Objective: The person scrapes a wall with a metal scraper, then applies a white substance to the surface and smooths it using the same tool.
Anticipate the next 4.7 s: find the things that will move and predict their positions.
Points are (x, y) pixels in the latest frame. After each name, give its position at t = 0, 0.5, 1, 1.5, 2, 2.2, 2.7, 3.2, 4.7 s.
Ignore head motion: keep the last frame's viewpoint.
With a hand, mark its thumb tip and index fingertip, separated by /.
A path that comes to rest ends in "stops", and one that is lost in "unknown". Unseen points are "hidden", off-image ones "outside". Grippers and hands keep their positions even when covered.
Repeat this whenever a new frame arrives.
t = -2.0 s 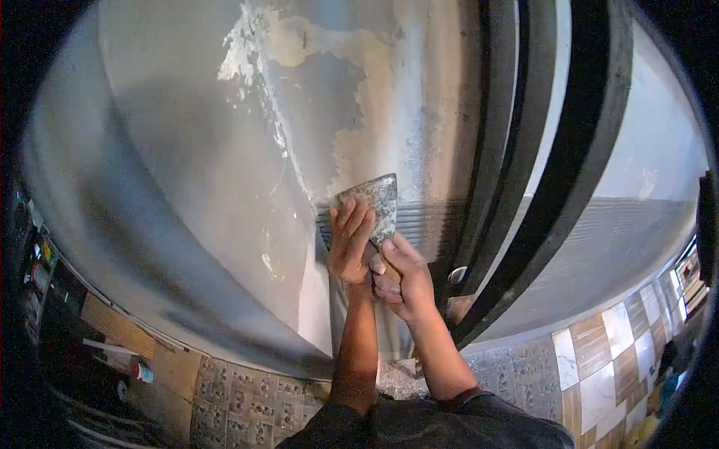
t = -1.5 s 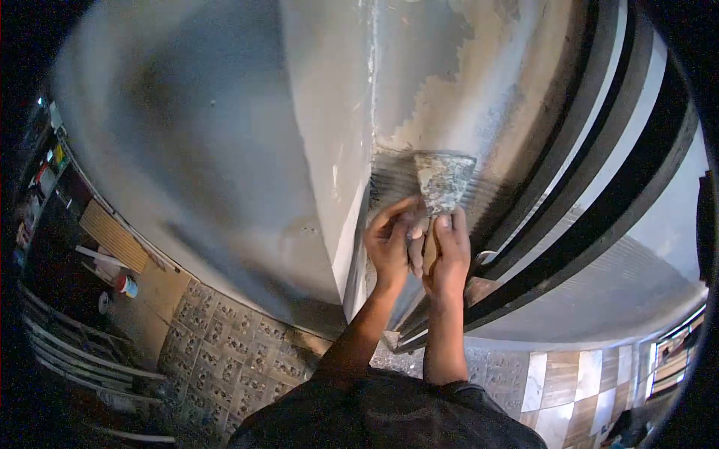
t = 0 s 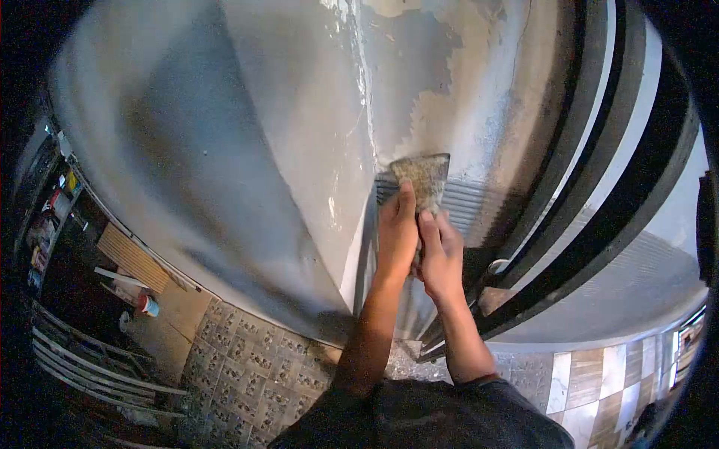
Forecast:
metal scraper with wooden handle: (424, 196) (426, 201) (423, 199) (420, 189) (417, 184) (414, 187) (415, 187) (426, 195) (415, 206)
left hand: (405, 181)/(420, 196) (412, 176)/(432, 195) (400, 169)/(415, 196) (403, 166)/(425, 188) (400, 158)/(426, 182) (400, 164)/(420, 189) (406, 162)/(419, 182) (405, 162)/(420, 181) (415, 161)/(427, 174)
right hand: (427, 211)/(414, 226) (428, 215)/(426, 227) (421, 216)/(417, 231) (416, 212)/(410, 232) (418, 204)/(411, 224) (415, 203)/(412, 221) (418, 207)/(402, 225) (427, 210)/(425, 220) outside

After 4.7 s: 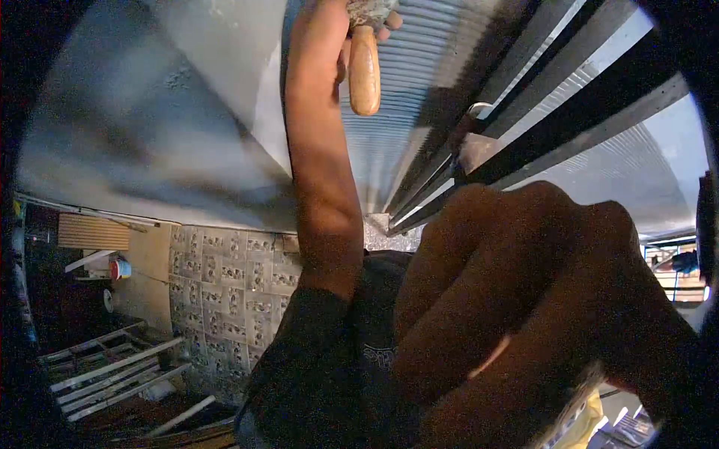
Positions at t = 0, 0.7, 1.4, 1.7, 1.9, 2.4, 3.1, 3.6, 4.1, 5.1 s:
metal scraper with wooden handle: (365, 28) (367, 22) (389, 16) (422, 37) (419, 37) (401, 19) (397, 6) outside (374, 95) (407, 270)
left hand: outside outside outside/(407, 30) (407, 13)/(433, 33) (405, 16)/(433, 42) outside/(394, 39) outside outside (364, 89)/(368, 88) (375, 250)/(378, 250)
right hand: (510, 438)/(520, 433) (484, 336)/(511, 274) (402, 35)/(376, 52) (437, 57)/(402, 67) (443, 56)/(407, 59) (428, 32)/(388, 64) (415, 29)/(367, 53) outside/(358, 6) (378, 126)/(369, 137) (399, 281)/(393, 289)

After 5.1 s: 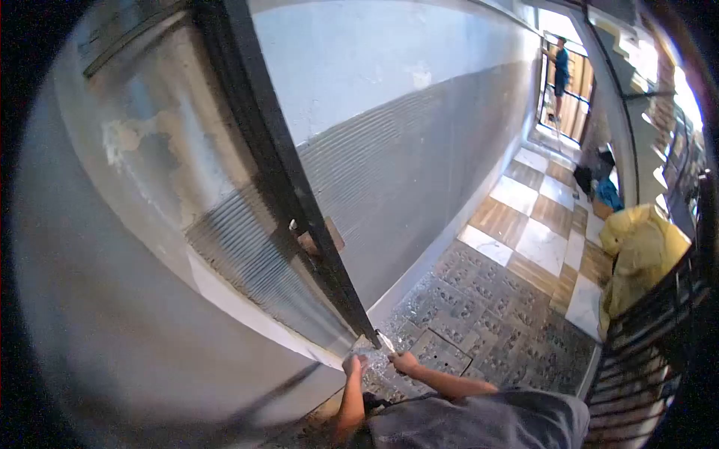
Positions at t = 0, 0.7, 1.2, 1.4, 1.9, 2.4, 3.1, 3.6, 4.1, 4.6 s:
metal scraper with wooden handle: (386, 345) (340, 338) (306, 310) (295, 305) (273, 261) (272, 257) (242, 226) (227, 217) (219, 224) (224, 228)
left hand: (355, 355)/(359, 354) (330, 323)/(341, 326) (294, 302)/(301, 296) (286, 295)/(285, 291) (267, 279)/(258, 269) (263, 275)/(274, 270) (242, 268)/(253, 255) (213, 222)/(238, 207) (207, 229)/(219, 219) (206, 233)/(227, 218)
right hand: (389, 355)/(392, 364) (344, 350)/(347, 348) (319, 328)/(319, 321) (309, 323)/(307, 312) (275, 266)/(272, 269) (273, 269)/(268, 262) (246, 241)/(246, 246) (232, 219)/(226, 228) (236, 213)/(220, 227) (239, 222)/(228, 242)

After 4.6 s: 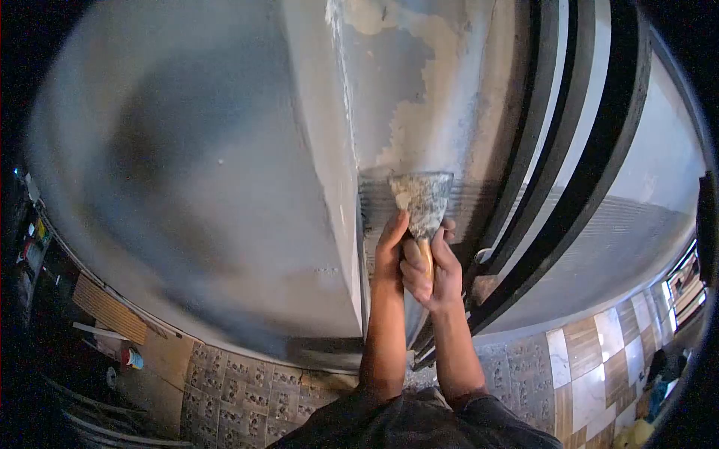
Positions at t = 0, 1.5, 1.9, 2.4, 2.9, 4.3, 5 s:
metal scraper with wooden handle: (422, 221) (418, 193) (419, 198) (419, 203) (425, 205) (417, 188) (415, 179)
left hand: (397, 211)/(431, 210) (400, 180)/(427, 192) (402, 185)/(427, 194) (402, 187)/(426, 199) (408, 184)/(436, 200) (406, 171)/(415, 190) (399, 161)/(414, 181)
right hand: (445, 229)/(418, 244) (434, 197)/(425, 200) (434, 202)/(425, 198) (438, 209)/(428, 206) (444, 212)/(428, 213) (436, 193)/(422, 208) (434, 186)/(420, 193)

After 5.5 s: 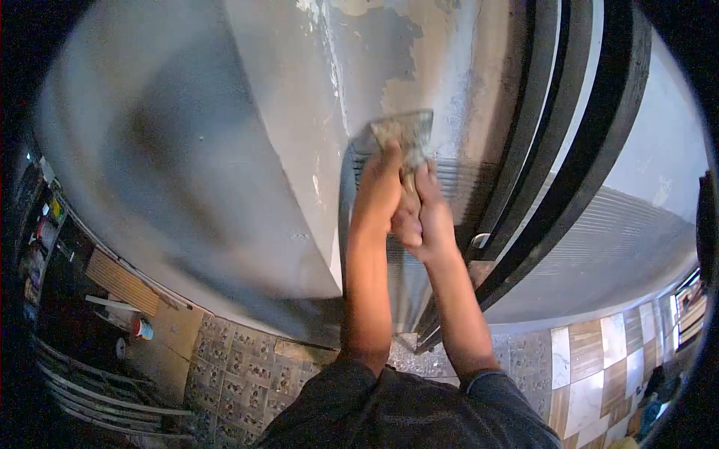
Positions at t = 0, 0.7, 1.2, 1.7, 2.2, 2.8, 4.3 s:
metal scraper with wooden handle: (408, 158) (414, 195) (421, 188) (430, 141) (425, 111) (426, 124) (409, 177)
left hand: (391, 138)/(411, 159) (401, 174)/(421, 192) (407, 163)/(415, 171) (412, 114)/(425, 154) (407, 83)/(425, 117) (412, 102)/(421, 135) (410, 200)/(412, 204)
right hand: (421, 166)/(408, 167) (434, 201)/(419, 203) (439, 197)/(419, 212) (451, 154)/(429, 174) (444, 123)/(433, 121) (444, 130)/(432, 131) (422, 204)/(403, 220)

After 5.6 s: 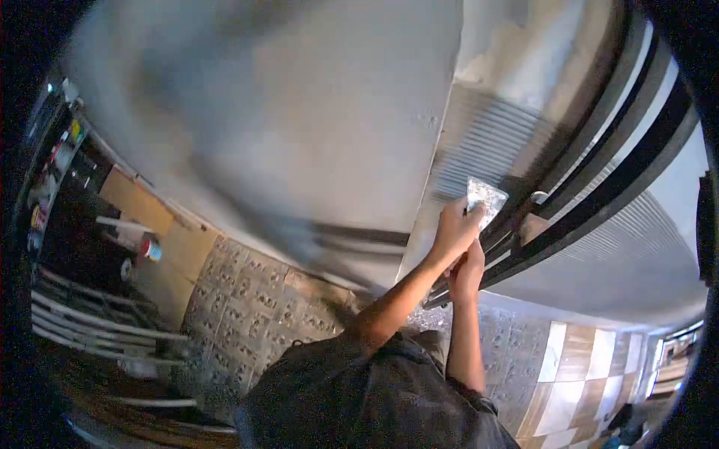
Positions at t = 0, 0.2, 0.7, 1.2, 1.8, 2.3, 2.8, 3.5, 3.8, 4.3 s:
metal scraper with wooden handle: (483, 210) (496, 207) (501, 209) (512, 206) (524, 187) (535, 83) (534, 82) (535, 78) (531, 94) (530, 91)
left hand: (485, 206)/(481, 209) (497, 200)/(494, 205) (505, 192)/(499, 203) (519, 193)/(515, 197) (503, 175)/(539, 191) (532, 73)/(522, 81) (531, 68)/(530, 78) (525, 65)/(516, 77) (522, 81)/(510, 86) (528, 83)/(505, 78)
right hand: (476, 234)/(458, 239) (488, 232)/(471, 234) (499, 233)/(480, 238) (516, 232)/(510, 209) (542, 205)/(519, 222) (538, 96)/(525, 108) (549, 94)/(527, 103) (539, 90)/(525, 108) (540, 104)/(523, 120) (537, 104)/(524, 115)

